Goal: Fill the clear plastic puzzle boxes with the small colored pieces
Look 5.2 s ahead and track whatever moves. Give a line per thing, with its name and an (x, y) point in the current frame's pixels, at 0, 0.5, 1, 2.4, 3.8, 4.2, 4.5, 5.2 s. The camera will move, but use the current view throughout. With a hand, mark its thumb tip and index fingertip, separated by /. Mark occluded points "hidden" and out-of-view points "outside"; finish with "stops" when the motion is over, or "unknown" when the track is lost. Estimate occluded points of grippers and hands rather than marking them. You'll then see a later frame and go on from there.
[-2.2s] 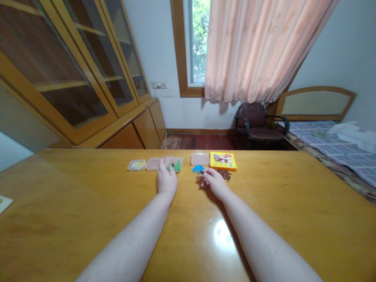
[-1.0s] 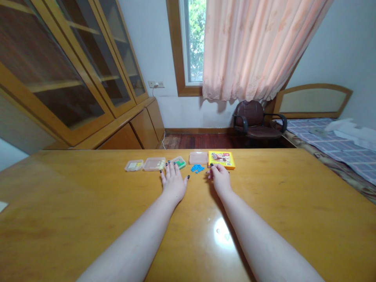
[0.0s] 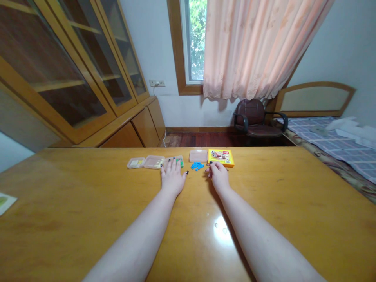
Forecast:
clear hinged plastic box: (199, 156) (201, 157) (199, 178) (207, 163) (201, 167) (194, 169) stops
pile of small blue pieces: (197, 166) (201, 167) (203, 190) (206, 197) (195, 194) stops
left hand: (185, 172)/(178, 161) (205, 166)/(201, 154) (204, 197)/(200, 178) (210, 204)/(204, 185) (199, 183)/(200, 176) (196, 173)/(194, 164) (194, 172)/(193, 165) (192, 172)/(191, 165)
right hand: (210, 164)/(208, 167) (213, 162)/(209, 166) (215, 162)/(211, 165) (208, 163)/(208, 160) (203, 167)/(203, 165) (199, 175)/(199, 167) (198, 177)/(197, 167) (196, 176)/(196, 167)

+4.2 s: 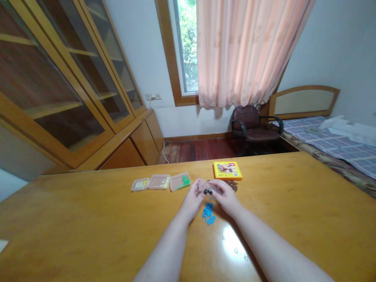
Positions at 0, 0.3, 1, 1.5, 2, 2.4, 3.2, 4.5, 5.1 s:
right hand: (210, 192)/(208, 184) (210, 195)/(206, 184) (207, 194)/(205, 183) (207, 192)/(204, 182) (209, 186)/(210, 178) (211, 185)/(213, 176) (209, 187)/(211, 176) (208, 186)/(209, 181) (209, 187)/(208, 182)

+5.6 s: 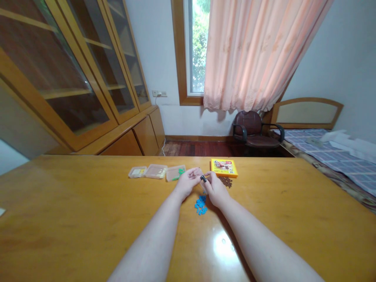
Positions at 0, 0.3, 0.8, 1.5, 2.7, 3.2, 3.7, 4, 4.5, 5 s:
clear hinged plastic box: (200, 175) (200, 174) (198, 177) (203, 180) (207, 175) (210, 168) (215, 167) stops
left hand: (203, 178)/(200, 169) (202, 177)/(199, 167) (200, 174)/(198, 174) (203, 177)/(200, 171) (195, 171)/(198, 168) (198, 173)/(202, 172) (207, 190)/(205, 189) (205, 188)/(203, 188) (202, 186)/(200, 185) (199, 183)/(197, 182)
right hand: (203, 179)/(204, 177) (203, 179)/(206, 171) (205, 180)/(207, 166) (214, 172)/(214, 166) unknown

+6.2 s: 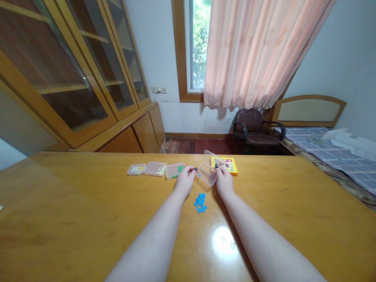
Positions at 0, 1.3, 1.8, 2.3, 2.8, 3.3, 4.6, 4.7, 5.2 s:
pile of small blue pieces: (200, 203) hidden hidden (202, 189) (198, 189) stops
left hand: (195, 170)/(196, 170) (217, 200)/(216, 187) (203, 187)/(201, 179) (204, 190)/(202, 177) (191, 175)/(194, 171) (193, 178)/(193, 179) (195, 179)/(192, 180) (195, 179)/(192, 180) (192, 176)/(193, 177)

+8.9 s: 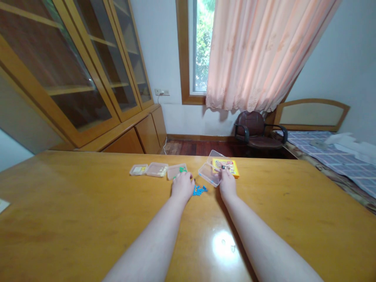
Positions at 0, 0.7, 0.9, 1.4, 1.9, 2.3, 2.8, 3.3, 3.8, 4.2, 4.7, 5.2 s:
left hand: (193, 179)/(192, 179) (193, 179)/(188, 179) (194, 181)/(188, 180) (196, 181)/(193, 181) (194, 180)/(194, 180) (196, 181)/(196, 182) (195, 171)/(196, 171) (203, 184)/(203, 183) (199, 181)/(200, 181) (191, 170)/(192, 169) (210, 191)/(207, 188) (205, 189)/(204, 188)

